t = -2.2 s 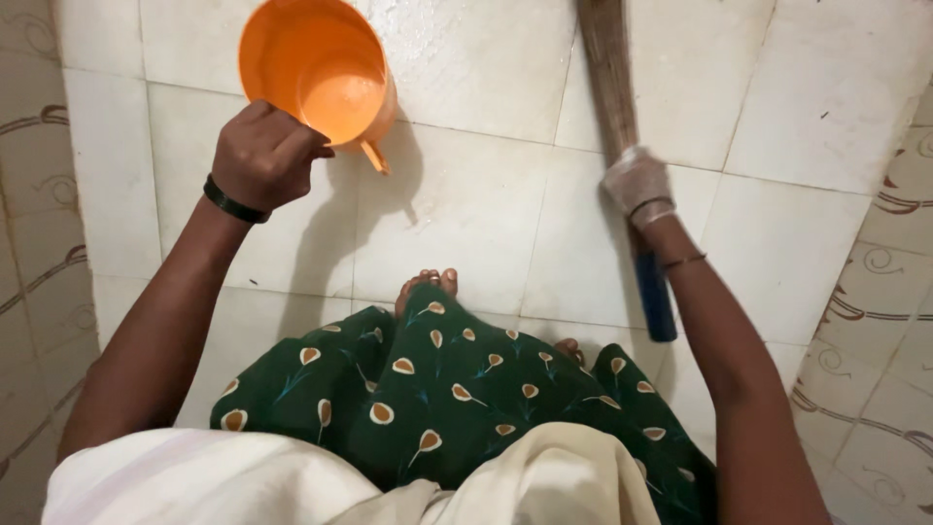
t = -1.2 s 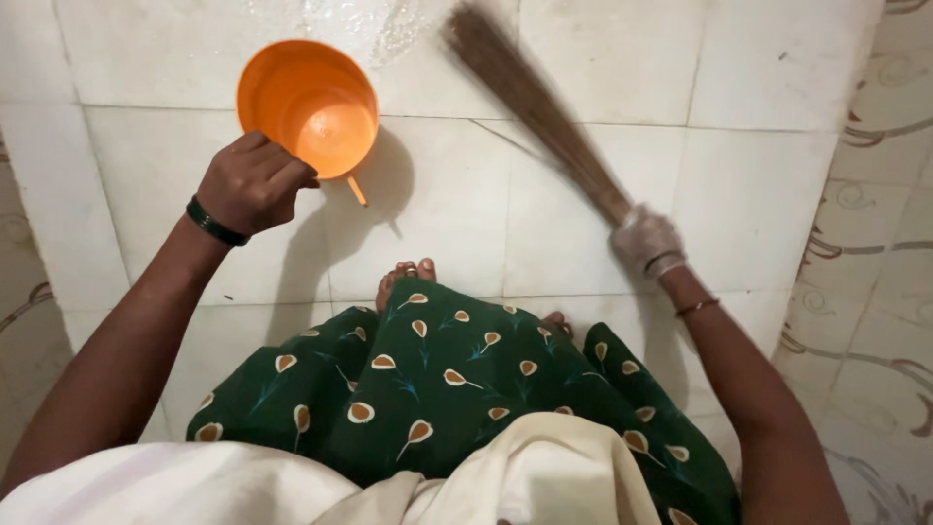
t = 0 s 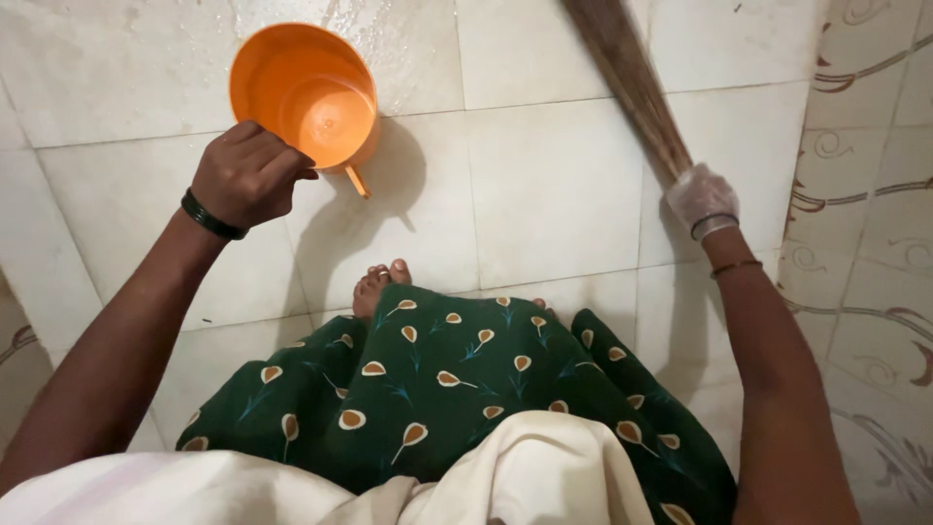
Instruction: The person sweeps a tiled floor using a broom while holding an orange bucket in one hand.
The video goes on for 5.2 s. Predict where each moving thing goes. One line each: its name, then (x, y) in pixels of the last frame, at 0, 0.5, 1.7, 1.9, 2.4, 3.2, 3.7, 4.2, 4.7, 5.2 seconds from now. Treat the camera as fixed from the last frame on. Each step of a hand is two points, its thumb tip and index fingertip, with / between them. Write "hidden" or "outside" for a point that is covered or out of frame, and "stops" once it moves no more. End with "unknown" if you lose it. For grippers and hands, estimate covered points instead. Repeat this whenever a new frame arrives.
orange plastic mug: (305, 98) (309, 97) (304, 101) (299, 101) (300, 102) (305, 81) (297, 75) (299, 71) (300, 73) (308, 67)
stick broom with blue handle: (652, 117) (585, 134) (593, 82) (524, 129) (626, 137) (538, 202) (555, 218) (536, 178) (557, 113) (588, 67)
left hand: (308, 163)/(300, 167) (309, 160)/(301, 164) (305, 166)/(298, 170) (302, 168)/(295, 172) (299, 165)/(293, 171) (303, 152)/(299, 150) (293, 145)/(293, 143) (295, 140)/(290, 138) (299, 143)/(297, 137) (304, 137)/(296, 138)
right hand: (670, 190)/(688, 186) (631, 190)/(642, 190) (614, 136)/(625, 136) (577, 186)/(587, 182) (646, 204)/(659, 199) (599, 239)/(609, 227) (614, 264)/(624, 261) (582, 244)/(591, 247) (564, 159)/(571, 163) (596, 110)/(602, 112)

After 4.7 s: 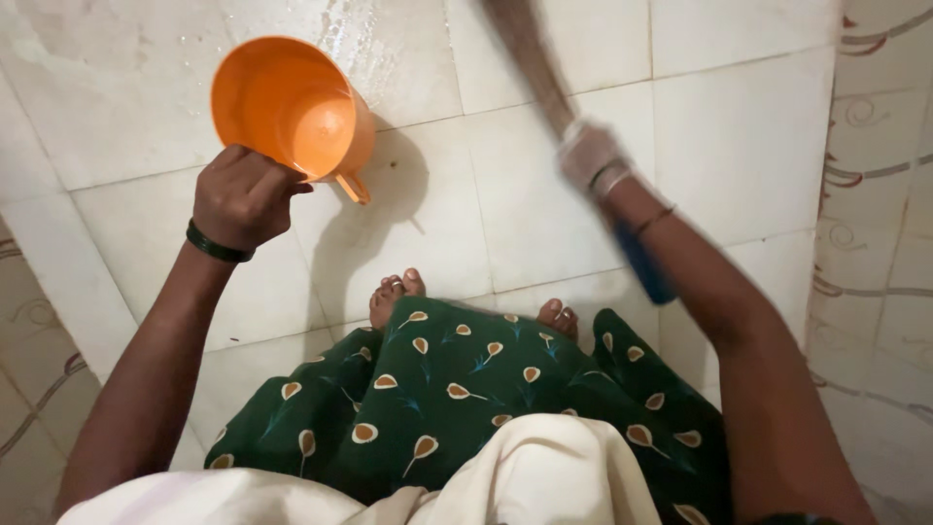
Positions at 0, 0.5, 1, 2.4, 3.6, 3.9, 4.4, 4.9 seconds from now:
orange plastic mug: (292, 111) (298, 103) (289, 77) (340, 73) (357, 85) stops
stick broom with blue handle: (554, 102) (579, 51) (597, 78) (589, 104) (590, 67) (565, 64) (633, 74) (596, 95)
left hand: (301, 177)/(298, 172) (305, 170)/(297, 173) (285, 144)/(280, 150) (316, 134)/(312, 139) (330, 134)/(327, 139) stops
right hand: (568, 147)/(576, 150) (594, 93)/(601, 94) (616, 151)/(624, 153) (594, 178)/(601, 181) (603, 134)/(611, 130) (595, 133)/(605, 132) (621, 152)/(629, 153) (606, 169)/(624, 166)

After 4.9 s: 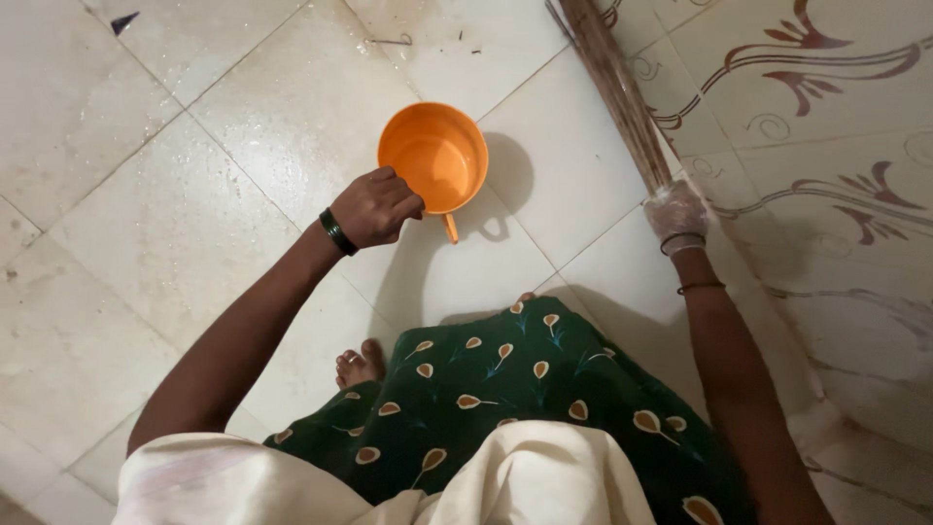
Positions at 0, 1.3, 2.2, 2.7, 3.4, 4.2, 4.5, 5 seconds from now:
orange plastic mug: (433, 157) (437, 162) (438, 163) (438, 166) (440, 171) (485, 165) (482, 161) (474, 158)
stick broom with blue handle: (637, 131) (644, 78) (626, 85) (671, 120) (686, 144) (638, 99) (635, 126) (665, 133)
left hand: (415, 209)/(411, 211) (418, 212)/(415, 215) (414, 214)/(414, 217) (416, 215)/(416, 218) (420, 220)/(418, 222) (449, 211)/(450, 212) (449, 207)/(448, 208) (445, 208)/(445, 206)
right hand: (661, 198)/(678, 192) (666, 113)/(682, 111) (651, 130)/(665, 124) (680, 174)/(696, 173) (714, 196)/(725, 199) (667, 139)/(682, 134) (667, 160)/(681, 160) (680, 180)/(698, 176)

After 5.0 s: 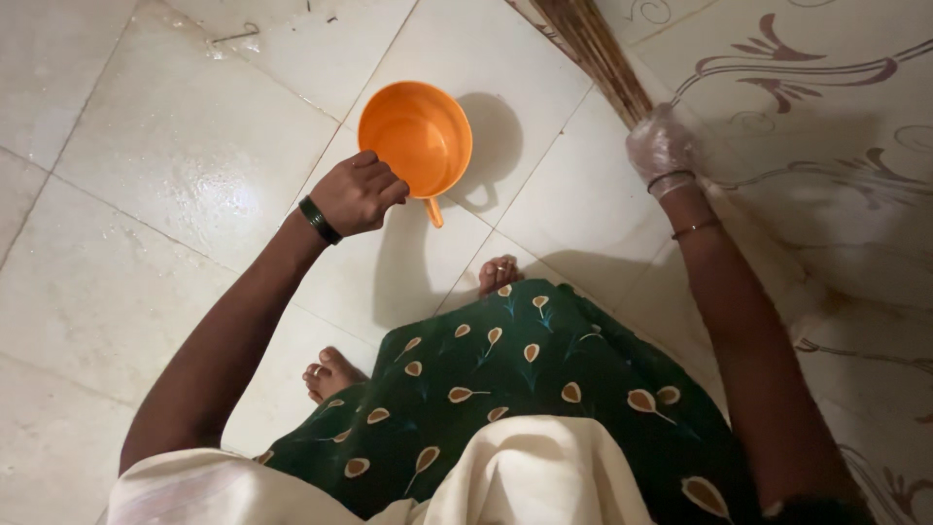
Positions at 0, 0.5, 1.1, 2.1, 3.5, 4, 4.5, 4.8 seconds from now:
orange plastic mug: (415, 140) (408, 138) (384, 142) (441, 58) (367, 96) stops
stick broom with blue handle: (617, 79) (605, 74) (544, 78) (542, 78) (585, 57) (570, 35) (587, 21) (579, 19)
left hand: (397, 196)/(395, 194) (394, 194)/(391, 194) (379, 196)/(376, 196) (428, 121)/(419, 120) (372, 157)/(362, 160) stops
right hand: (640, 124)/(657, 117) (635, 115)/(649, 111) (586, 123)/(593, 117) (561, 115)/(573, 110) (610, 111)/(628, 88) (588, 76)/(598, 69) (601, 80)/(608, 70) (589, 73)/(597, 66)

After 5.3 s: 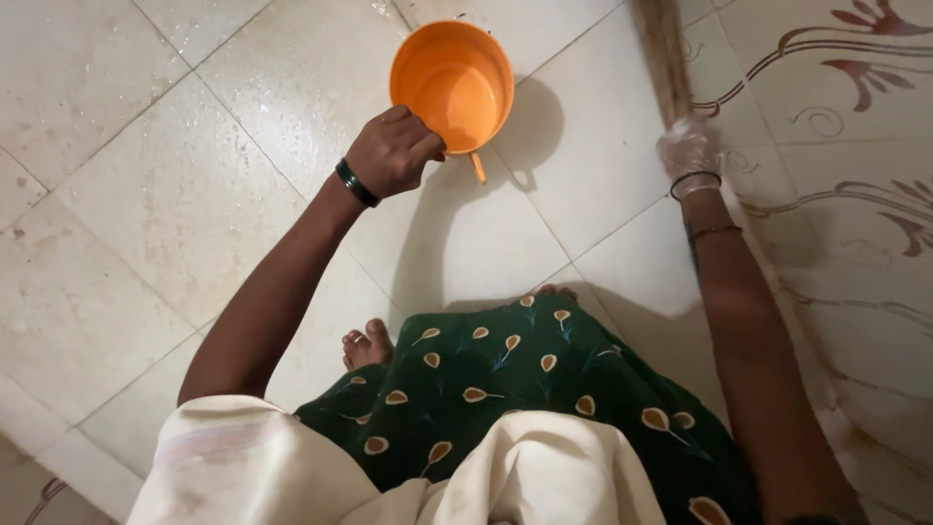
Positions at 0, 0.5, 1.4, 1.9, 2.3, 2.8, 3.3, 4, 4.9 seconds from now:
orange plastic mug: (452, 88) (458, 82) (462, 90) (465, 101) (442, 139) (408, 56) (364, 64) (350, 75) outside
stick broom with blue handle: (669, 80) (695, 126) (692, 142) (629, 160) (639, 90) (545, 41) (478, 76) (467, 106) (478, 75)
left hand: (439, 146)/(435, 146) (442, 144)/(437, 146) (441, 152)/(437, 153) (441, 162)/(437, 163) (413, 189)/(410, 189) (391, 121)/(384, 122) (355, 106)/(346, 112) (360, 126)/(349, 129) (370, 52)/(363, 58)
right hand: (674, 132)/(698, 119) (692, 191)/(708, 183) (711, 207)/(739, 199) (640, 239)/(652, 237) (647, 167)/(658, 164) (600, 79)/(610, 69) (515, 110)/(523, 91) (509, 133)/(521, 124) (507, 121)/(516, 123)

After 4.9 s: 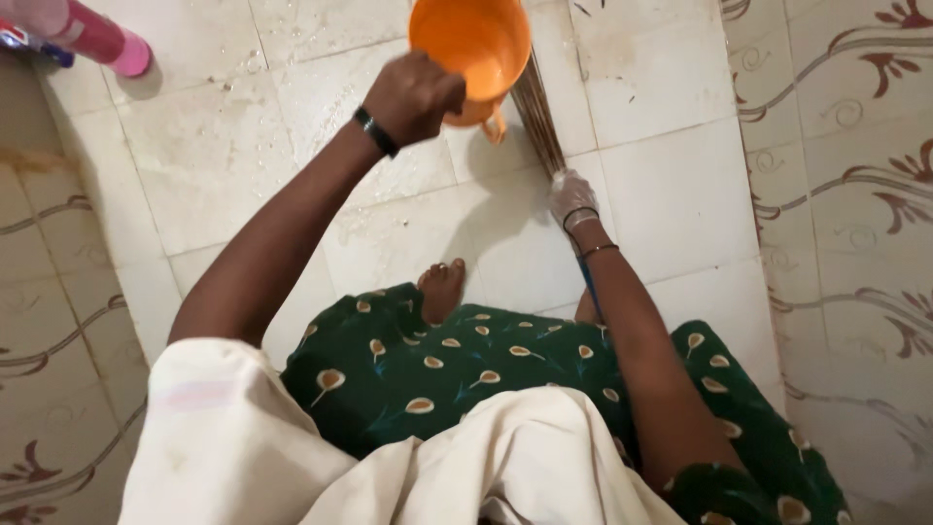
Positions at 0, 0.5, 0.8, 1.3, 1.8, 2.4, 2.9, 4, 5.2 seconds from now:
orange plastic mug: (469, 47) (417, 41) (398, 62) (402, 73) (400, 74) (406, 79) (408, 73) (462, 70) (496, 78)
stick broom with blue handle: (541, 131) (523, 155) (552, 144) (531, 146) (515, 159) (559, 135) (627, 126) (738, 118) (735, 118)
left hand: (456, 97)/(449, 102) (422, 84)/(407, 88) (403, 107)/(390, 111) (405, 118)/(395, 121) (401, 121)/(391, 124) (404, 126)/(393, 128) (407, 118)/(398, 121) (450, 119)/(443, 121) (478, 126)/(472, 124)
right hand: (556, 180)/(563, 183) (554, 209)/(561, 206) (568, 204)/(576, 203) (556, 195)/(561, 197) (560, 204)/(565, 204) (586, 191)/(592, 194) (610, 184)/(615, 185) (712, 175)/(719, 179) (735, 174)/(744, 178)

